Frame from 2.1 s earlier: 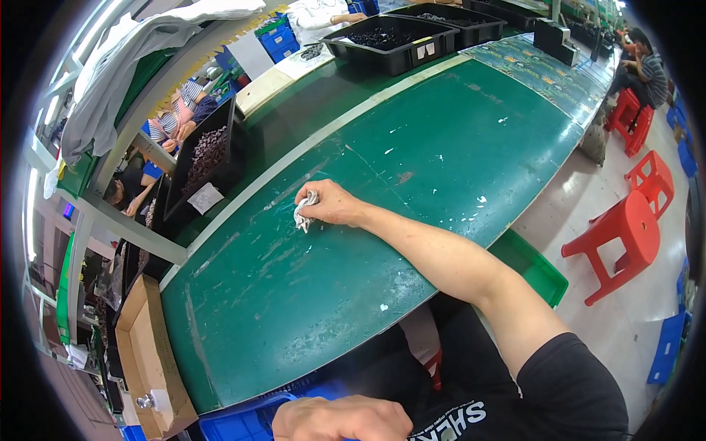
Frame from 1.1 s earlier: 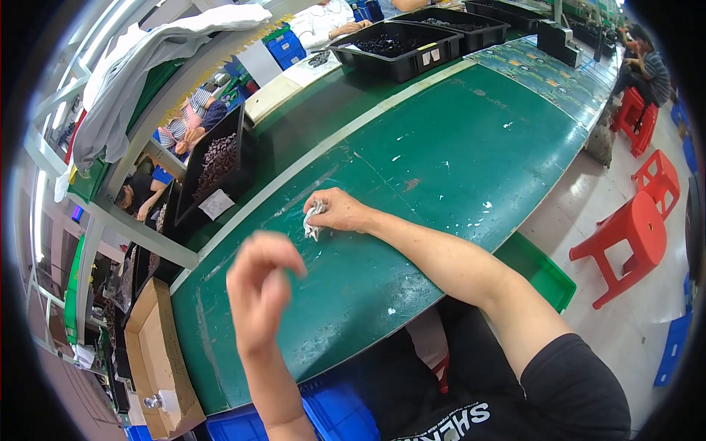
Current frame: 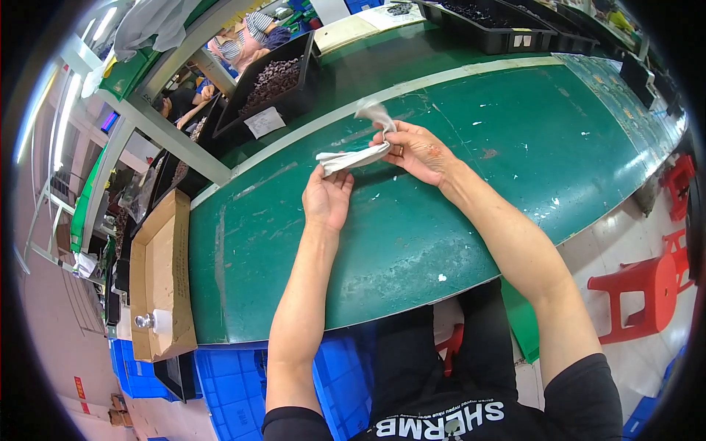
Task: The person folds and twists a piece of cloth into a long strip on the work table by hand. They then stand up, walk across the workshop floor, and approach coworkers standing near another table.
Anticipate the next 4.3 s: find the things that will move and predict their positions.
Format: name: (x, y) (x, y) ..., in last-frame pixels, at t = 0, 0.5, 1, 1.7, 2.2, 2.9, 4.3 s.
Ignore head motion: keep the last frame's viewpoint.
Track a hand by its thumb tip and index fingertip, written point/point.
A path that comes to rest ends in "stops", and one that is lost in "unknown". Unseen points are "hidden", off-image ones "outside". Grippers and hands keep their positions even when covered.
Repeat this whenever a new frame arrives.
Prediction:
white cloth rag: (362, 154) (372, 147) (356, 172) (385, 136) (386, 139) (398, 147) (397, 147)
left hand: (319, 162)/(332, 155) (327, 155)/(342, 155) (372, 162)/(364, 163) (368, 153)/(378, 156) (371, 154)/(369, 155) (385, 159)/(381, 146) (385, 155)/(377, 148)
right hand: (386, 133)/(376, 126) (377, 135)/(365, 148) (376, 170)/(373, 170) (383, 138)/(394, 159) (385, 138)/(378, 135) (394, 146)/(390, 138) (388, 150)/(380, 140)

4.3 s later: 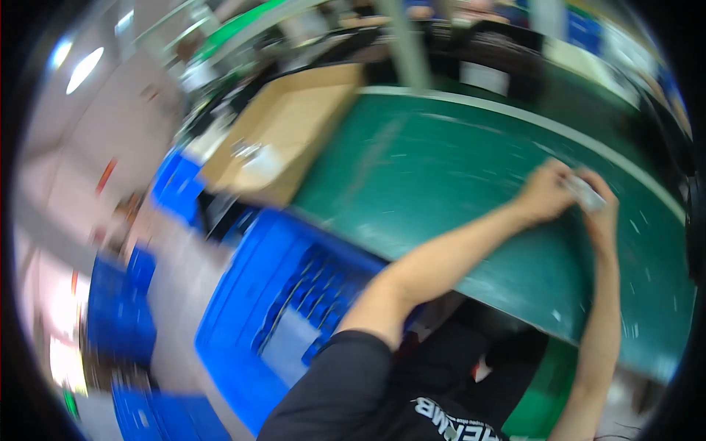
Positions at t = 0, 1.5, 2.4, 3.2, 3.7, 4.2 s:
white cloth rag: (584, 193) (569, 179) (572, 188) (568, 182) (570, 177) (562, 172)
left hand: (572, 191)/(568, 181) (561, 192)/(560, 179) (564, 190)/(560, 183) (553, 188)/(554, 178) (558, 183)/(556, 176) (547, 157)/(545, 151)
right hand: (578, 190)/(577, 178) (574, 182)/(566, 176) (572, 190)/(571, 183) (570, 180)/(564, 174) (583, 179)/(574, 167) (594, 175)/(585, 171)

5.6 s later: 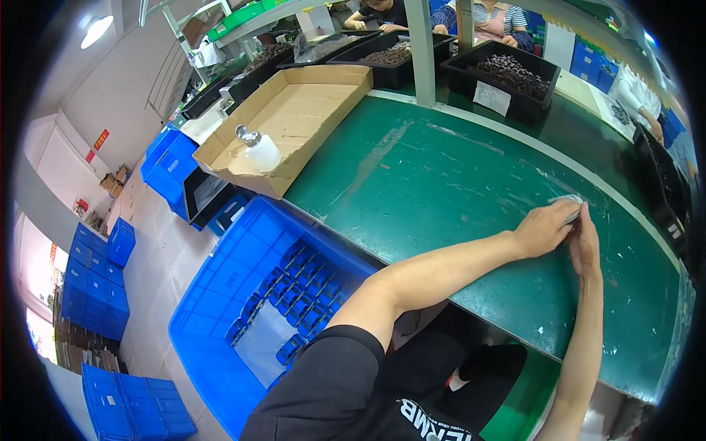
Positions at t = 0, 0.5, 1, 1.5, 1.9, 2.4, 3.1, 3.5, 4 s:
white cloth rag: (572, 206) (582, 210) (573, 213) (564, 207) (568, 215) (568, 218) (568, 219) (566, 227) (564, 240)
left hand: (567, 220)/(573, 199) (570, 230)/(579, 217) (565, 215)/(565, 214) (564, 217)/(561, 211) (568, 207)/(569, 189) (563, 215)/(565, 208) (565, 210)/(561, 212) (556, 226)/(564, 202) (552, 242)/(560, 219)
right hand: (581, 205)/(566, 206) (594, 205)/(581, 195) (591, 206)/(578, 201) (562, 226)/(562, 222) (563, 218)/(559, 227) (574, 211)/(566, 230) (572, 206)/(571, 204) (570, 227)/(573, 219) (564, 246)/(567, 232)

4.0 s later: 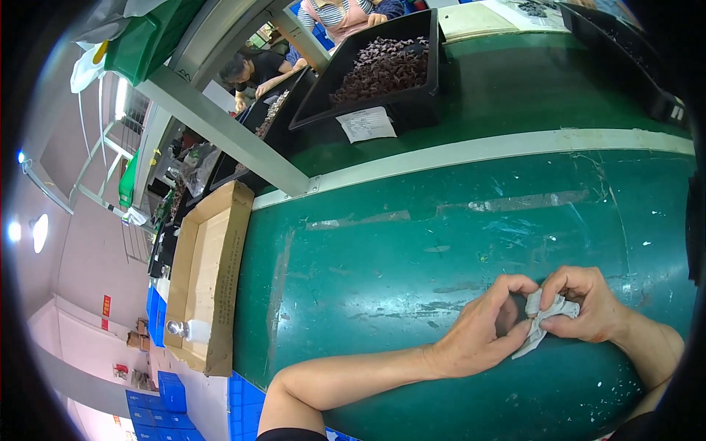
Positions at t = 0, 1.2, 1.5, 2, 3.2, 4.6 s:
white cloth rag: (543, 318) (535, 322) (534, 323) (532, 318) (534, 317) (495, 269)
left hand: (525, 323)/(529, 280) (520, 331)/(512, 308) (520, 330)/(512, 308) (516, 325)/(506, 301) (511, 325)/(517, 300) (484, 267)/(482, 253)
right hand: (544, 330)/(543, 307) (536, 330)/(538, 312) (534, 331)/(537, 313) (530, 328)/(530, 306) (554, 295)/(536, 281) (555, 249)/(527, 277)

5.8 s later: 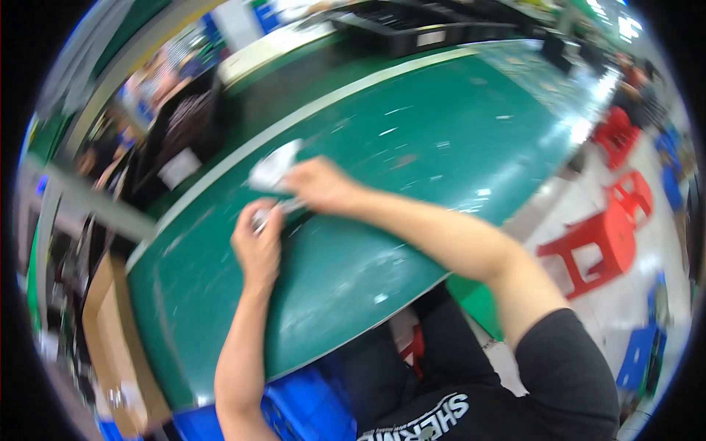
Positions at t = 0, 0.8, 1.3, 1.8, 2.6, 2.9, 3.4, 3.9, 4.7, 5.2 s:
white cloth rag: (277, 184) (276, 209) (279, 189) (298, 185) (300, 190) (290, 198) (296, 193) (295, 194) (295, 194) (275, 198)
left hand: (279, 208)/(276, 206) (288, 220)/(272, 201) (274, 207)/(267, 202) (284, 204)/(282, 201) (293, 202)/(282, 191) (285, 204)/(277, 198) (290, 204)/(280, 199) (286, 206)/(277, 204) (283, 206)/(276, 200) (278, 209)/(273, 203)
right hand: (287, 180)/(290, 188) (291, 221)/(284, 219) (281, 189)/(291, 202) (297, 176)/(296, 169) (296, 194)/(293, 180) (287, 202)/(283, 189) (292, 200)/(287, 189) (296, 199)/(288, 189) (290, 198)/(286, 188) (287, 180)/(279, 174)

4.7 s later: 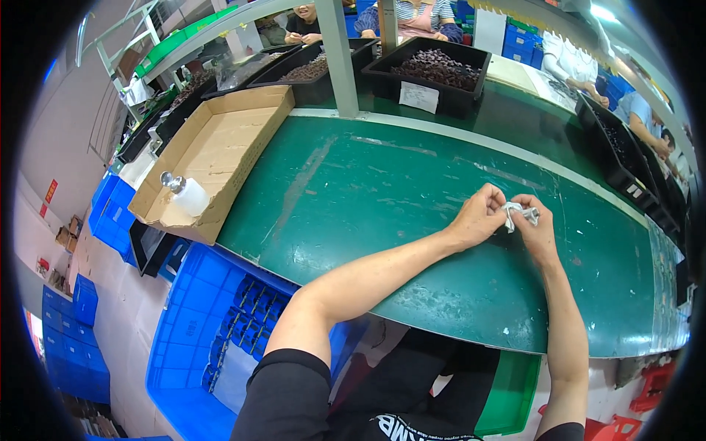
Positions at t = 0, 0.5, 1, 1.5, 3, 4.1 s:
white cloth rag: (517, 213) (506, 202) (508, 182) (506, 186) (505, 216) (529, 212)
left hand: (505, 212)/(503, 203) (500, 210)/(500, 203) (474, 170)/(472, 167) (464, 160)/(460, 158) (491, 226)/(486, 208) (524, 235)/(522, 218)
right hand: (512, 212)/(514, 203) (529, 202)/(520, 191) (547, 190)/(545, 192) (560, 185)/(552, 190) (525, 211)/(524, 194) (527, 208)/(525, 201)

